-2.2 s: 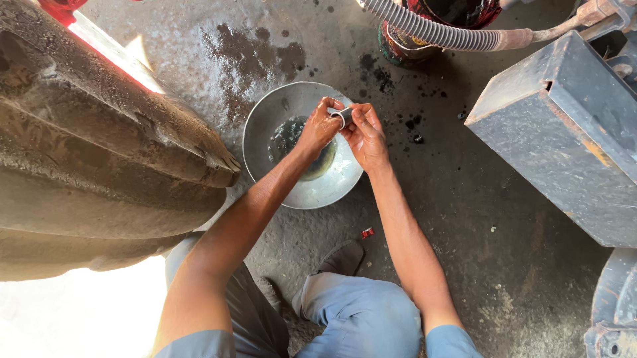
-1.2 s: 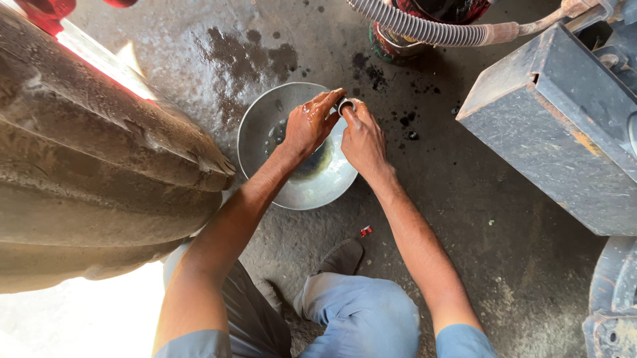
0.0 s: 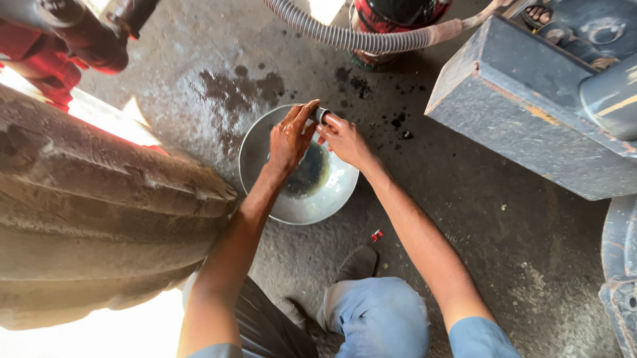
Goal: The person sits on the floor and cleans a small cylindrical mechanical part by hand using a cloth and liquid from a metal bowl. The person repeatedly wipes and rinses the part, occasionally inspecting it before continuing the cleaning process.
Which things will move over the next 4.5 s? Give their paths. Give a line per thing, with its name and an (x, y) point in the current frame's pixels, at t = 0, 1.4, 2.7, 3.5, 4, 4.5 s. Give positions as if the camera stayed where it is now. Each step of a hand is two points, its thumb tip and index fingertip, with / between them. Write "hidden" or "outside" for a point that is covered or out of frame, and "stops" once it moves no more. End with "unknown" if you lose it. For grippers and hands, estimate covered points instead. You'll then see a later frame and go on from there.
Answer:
small gray metal cylindrical cup: (320, 115) (308, 102) (290, 85) (286, 93) (295, 110) (292, 111)
left hand: (314, 125)/(315, 101) (298, 86)/(305, 99) (277, 83)/(278, 73) (271, 82)/(289, 82) (285, 92)/(294, 109) (283, 95)/(289, 115)
right hand: (317, 126)/(313, 119) (313, 114)/(314, 114) (303, 101)/(289, 93) (297, 117)/(285, 90) (304, 123)/(298, 116) (305, 120)/(296, 117)

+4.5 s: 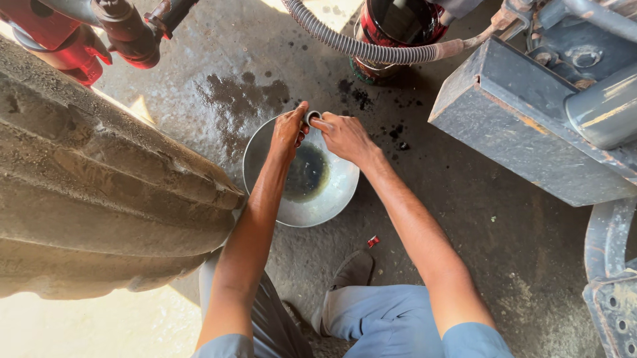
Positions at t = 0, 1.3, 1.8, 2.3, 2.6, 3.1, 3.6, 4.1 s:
small gray metal cylindrical cup: (313, 118) (312, 101) (335, 102) (333, 106) (323, 119) (334, 120) (335, 123) (329, 124)
left hand: (304, 103)/(309, 122) (300, 92)/(311, 104) (313, 98)/(323, 108) (324, 104)/(326, 110) (319, 116)/(315, 122) (323, 115)/(317, 121) (330, 121)/(329, 128) (327, 127)/(329, 144)
right hand: (325, 127)/(316, 124) (317, 111)/(316, 96) (327, 107)/(329, 100) (331, 119)/(326, 103) (327, 130)/(323, 111) (338, 107)/(339, 121) (336, 104)/(338, 122) (327, 109)/(333, 117)

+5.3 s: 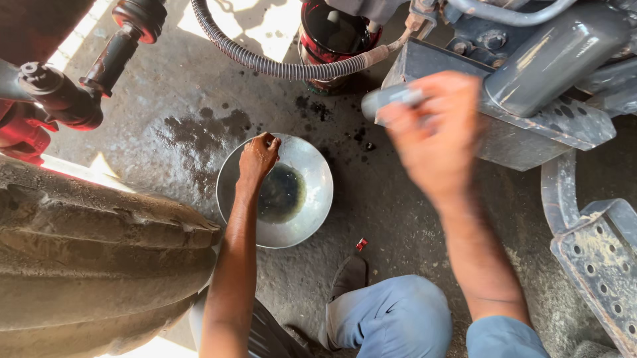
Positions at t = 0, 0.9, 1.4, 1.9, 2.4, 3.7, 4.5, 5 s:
small gray metal cylindrical cup: (388, 101) (555, 106) (549, 113) (549, 113) (549, 113) hidden hidden hidden
small white plastic filter insert: hidden hidden (281, 149) (260, 144) (272, 121) (260, 126) stops
left hand: (278, 138)/(275, 143) (283, 139)/(282, 145) (281, 122)/(292, 135) (236, 113)/(259, 111) (262, 130)/(271, 122) (252, 132)/(257, 122) (244, 132)/(255, 119) (247, 130)/(257, 132)
right hand: (387, 103)/(416, 88) (551, 108)/(585, 98) (543, 139)/(550, 139) (265, 145)/(258, 134) (279, 124)/(274, 114) (272, 125)/(263, 119) (275, 119)/(264, 115) (257, 131)/(256, 125)

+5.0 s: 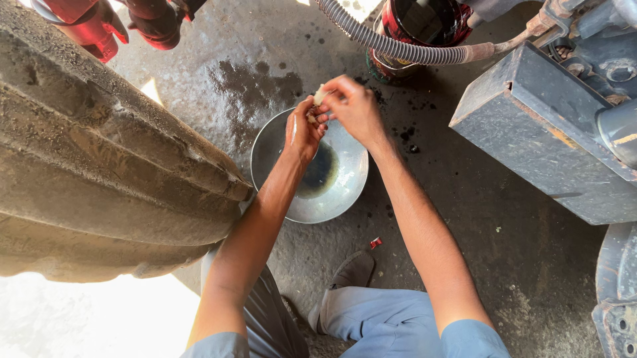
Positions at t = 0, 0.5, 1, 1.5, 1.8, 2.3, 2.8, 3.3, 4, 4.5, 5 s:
small white plastic filter insert: (320, 95) (332, 102) (305, 155) (301, 158) (300, 165) (300, 159) (303, 157) (304, 163) (298, 162) (301, 157) (303, 162)
left hand: (309, 96)/(318, 101) (328, 102)/(330, 95) (299, 151)/(302, 153) (294, 155)/(301, 157) (292, 156)/(298, 161) (298, 159)/(301, 159) (297, 159)/(305, 158) (295, 154)/(303, 160) (300, 156)/(300, 160) (302, 159)/(302, 158) (296, 156)/(301, 159)
right hand: (325, 99)/(325, 93) (354, 99)/(351, 95) (338, 156)/(340, 155) (329, 161)/(329, 160) (324, 154)/(319, 153) (328, 163)/(327, 161) (332, 163)/(331, 158) (328, 160)/(323, 158) (321, 154)/(316, 152) (329, 156)/(326, 152) (334, 155)/(332, 153)

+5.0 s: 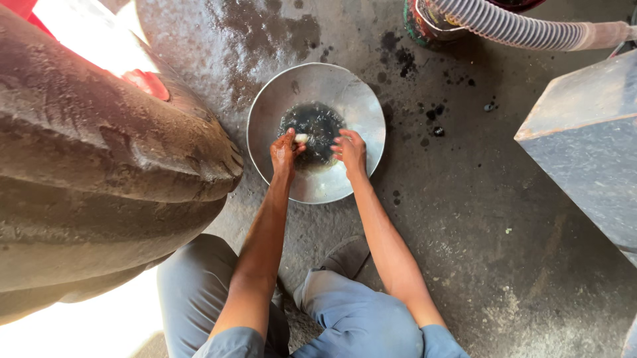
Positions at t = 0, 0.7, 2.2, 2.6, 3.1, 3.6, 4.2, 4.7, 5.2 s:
small white plastic filter insert: (301, 138) (301, 131) (301, 134) (299, 140) (304, 139) (320, 138) (332, 136) (308, 131) (302, 132)
left hand: (292, 130)/(298, 134) (301, 132)/(304, 129) (302, 132)/(304, 134) (297, 138)/(304, 134) (299, 132)/(304, 133) (310, 132)/(317, 135) (319, 135)/(325, 132) (305, 133)/(310, 125) (296, 126)/(303, 126)
right hand: (338, 135)/(336, 130) (327, 136)/(320, 130) (328, 129)/(323, 127) (322, 137)/(315, 134) (321, 133)/(315, 129) (324, 143)/(322, 131) (332, 141)/(334, 131) (327, 137)/(319, 135) (328, 137)/(322, 133)

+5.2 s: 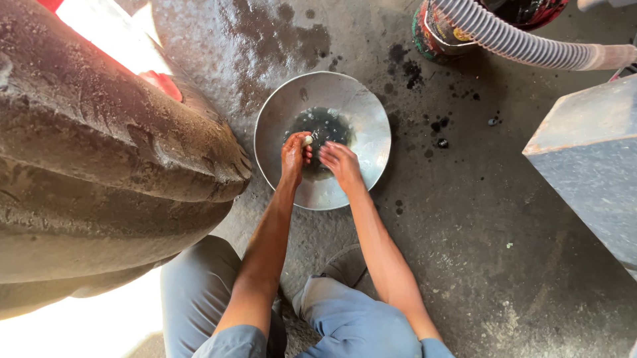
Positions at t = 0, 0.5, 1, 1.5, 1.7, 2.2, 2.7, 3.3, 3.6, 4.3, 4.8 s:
small white plastic filter insert: (308, 140) (303, 145) (308, 139) (303, 143) (304, 144) (298, 142) (303, 139) (302, 139) (306, 136) (333, 138) (348, 152)
left hand: (302, 135)/(309, 135) (296, 131)/(305, 143) (300, 133)/(311, 136) (297, 131)/(304, 141) (299, 134)/(306, 135) (301, 137)/(302, 137) (298, 132)/(305, 132) (293, 130)/(304, 128) (299, 128)/(308, 133) (325, 131)/(326, 136) (343, 152)/(346, 155)
right hand: (332, 146)/(327, 142) (334, 147)/(328, 143) (335, 143)/(328, 140) (334, 147)/(329, 142) (326, 145)/(319, 140) (323, 146)/(315, 141) (326, 142)/(317, 137) (325, 138)/(316, 135) (339, 149)/(338, 144) (334, 140)/(333, 133) (352, 138)/(346, 148)

